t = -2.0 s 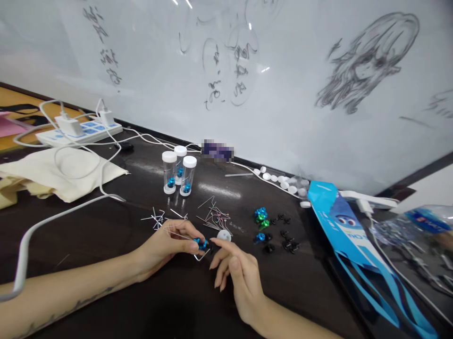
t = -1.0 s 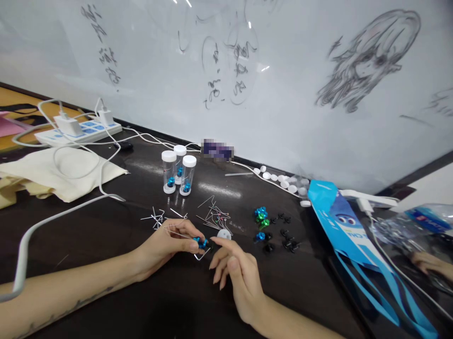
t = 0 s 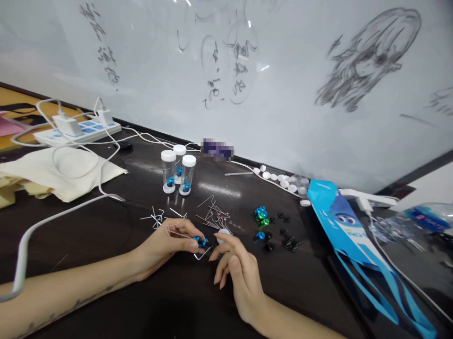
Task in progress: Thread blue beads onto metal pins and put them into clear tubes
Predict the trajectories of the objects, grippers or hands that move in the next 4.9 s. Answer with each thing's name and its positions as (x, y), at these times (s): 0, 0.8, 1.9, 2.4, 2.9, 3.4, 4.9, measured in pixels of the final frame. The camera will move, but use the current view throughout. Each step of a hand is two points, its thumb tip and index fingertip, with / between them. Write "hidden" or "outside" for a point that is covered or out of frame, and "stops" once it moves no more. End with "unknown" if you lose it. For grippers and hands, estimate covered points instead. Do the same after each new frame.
right hand: (231, 254)/(213, 239) (233, 254)/(214, 239) (231, 251)/(214, 237) (228, 257)/(213, 237) (226, 259)/(212, 235) (231, 260)/(216, 231) (228, 258)/(216, 232)

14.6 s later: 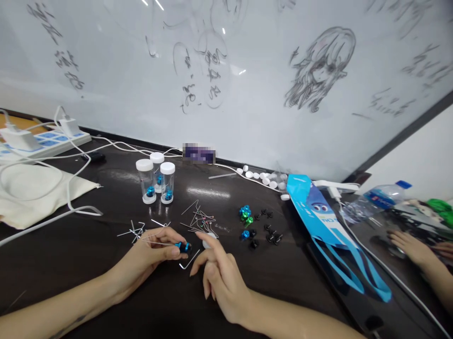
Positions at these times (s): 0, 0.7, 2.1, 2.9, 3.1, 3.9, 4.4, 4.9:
right hand: (207, 265)/(196, 236) (204, 267)/(196, 237) (209, 276)/(195, 238) (205, 279)/(193, 240) (206, 276)/(194, 239) (207, 271)/(194, 240) stops

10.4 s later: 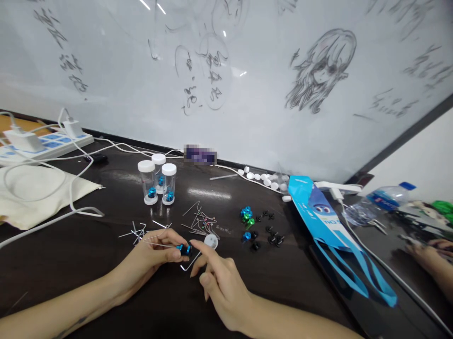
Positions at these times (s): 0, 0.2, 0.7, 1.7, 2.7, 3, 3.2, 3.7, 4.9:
blue and black bead assembly on a metal pin: (184, 250) (184, 250) (184, 249) (187, 274) (187, 272) (187, 272) (186, 268) (188, 270) (186, 279)
left hand: (186, 254)/(186, 245) (186, 253)/(186, 245) (185, 253)/(185, 244) (187, 285)/(191, 272) (186, 286)/(187, 273) (188, 282)/(187, 270) (188, 279)/(188, 267) (188, 289)/(195, 267) (185, 285)/(192, 276)
right hand: (201, 274)/(193, 242) (203, 274)/(192, 242) (203, 273)/(193, 242) (191, 282)/(197, 291) (192, 276)/(193, 278) (196, 270)/(194, 283) (191, 273)/(193, 277) (198, 266)/(195, 288) (194, 276)/(193, 291)

